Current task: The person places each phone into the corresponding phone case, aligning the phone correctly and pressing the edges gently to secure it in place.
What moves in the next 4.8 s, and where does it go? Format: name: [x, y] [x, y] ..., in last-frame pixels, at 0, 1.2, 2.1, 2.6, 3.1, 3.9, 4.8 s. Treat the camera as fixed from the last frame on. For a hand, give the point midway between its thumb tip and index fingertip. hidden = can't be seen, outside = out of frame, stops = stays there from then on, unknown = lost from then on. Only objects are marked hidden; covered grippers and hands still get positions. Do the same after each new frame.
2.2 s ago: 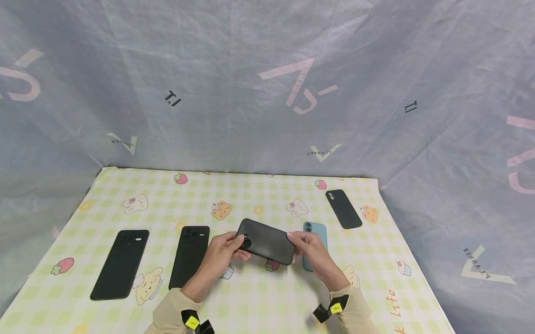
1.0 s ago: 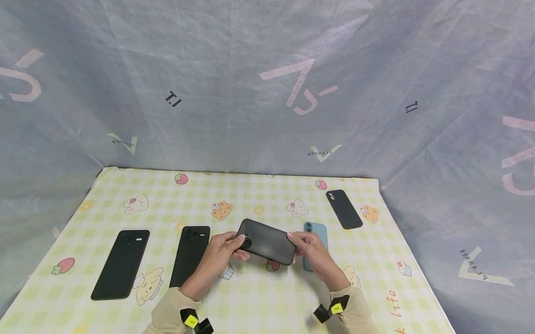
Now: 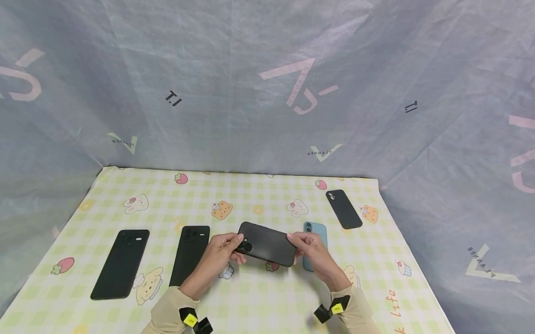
right hand: [286, 241] [286, 241] [288, 242] [288, 242] [287, 246] [286, 252] [274, 252]

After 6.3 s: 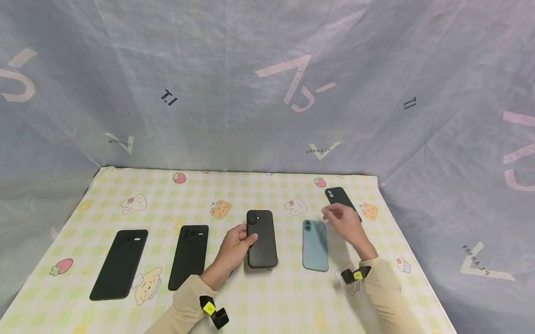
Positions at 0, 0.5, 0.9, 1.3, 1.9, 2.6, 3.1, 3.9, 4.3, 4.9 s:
black phone in a black case: [262, 238] [266, 244] [266, 246] stops
black phone case: [342, 203] [342, 203] [343, 206] [343, 206] [343, 206] [343, 205] [344, 205] [345, 207] [348, 215] [349, 226]
left hand: [256, 231] [261, 236] [262, 238] [262, 240] [263, 245] [259, 247] [258, 247] [257, 245] [271, 242] [304, 228]
right hand: [325, 210] [348, 197] [350, 204] [347, 210] [346, 210] [351, 203] [352, 204] [353, 207] [356, 213] [355, 226]

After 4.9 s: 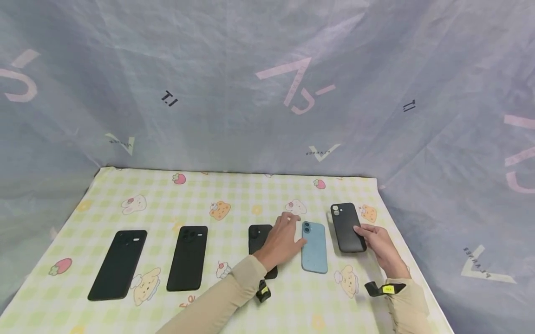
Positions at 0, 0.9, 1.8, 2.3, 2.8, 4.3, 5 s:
black phone case: [349, 227] [349, 233] [350, 233] [354, 232] [355, 233] [354, 236] [337, 239]
left hand: [303, 230] [314, 238] [311, 242] [318, 238] [319, 241] [316, 242] [316, 230]
right hand: [354, 228] [357, 234] [358, 233] [361, 232] [363, 233] [362, 234] [345, 237]

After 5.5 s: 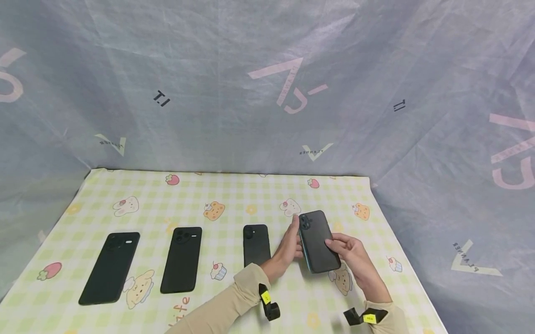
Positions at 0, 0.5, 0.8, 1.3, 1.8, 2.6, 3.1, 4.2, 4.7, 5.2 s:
black phone case: [319, 241] [317, 243] [317, 244] [316, 244] [315, 243] [315, 241] [313, 231] [312, 234] [317, 237] [316, 247]
light blue phone: [316, 244] [315, 245] [315, 245] [316, 245] [315, 244] [315, 241] [313, 231] [312, 234] [317, 237] [316, 247]
left hand: [298, 218] [298, 219] [297, 219] [302, 221] [309, 229] [308, 227] [303, 220] [302, 222] [304, 222] [300, 225]
right hand: [327, 239] [325, 243] [326, 242] [325, 242] [322, 243] [322, 241] [325, 241] [324, 244] [331, 245] [332, 253]

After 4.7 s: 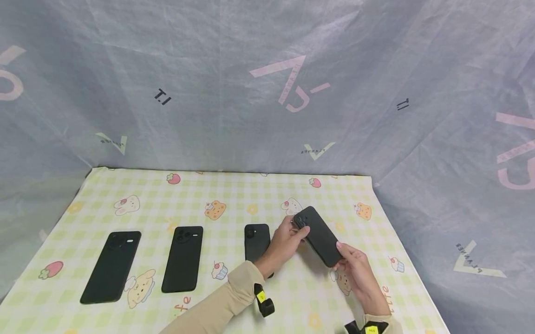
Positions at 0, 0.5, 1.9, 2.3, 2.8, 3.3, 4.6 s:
black phone case: [318, 237] [318, 247] [313, 255] [314, 256] [313, 250] [311, 243] [308, 240]
light blue phone: [318, 237] [318, 247] [313, 255] [314, 256] [313, 250] [311, 243] [308, 240]
left hand: [306, 221] [302, 225] [302, 232] [303, 234] [300, 227] [296, 221] [295, 220]
right hand: [333, 245] [334, 253] [330, 258] [331, 258] [329, 250] [327, 244] [325, 256]

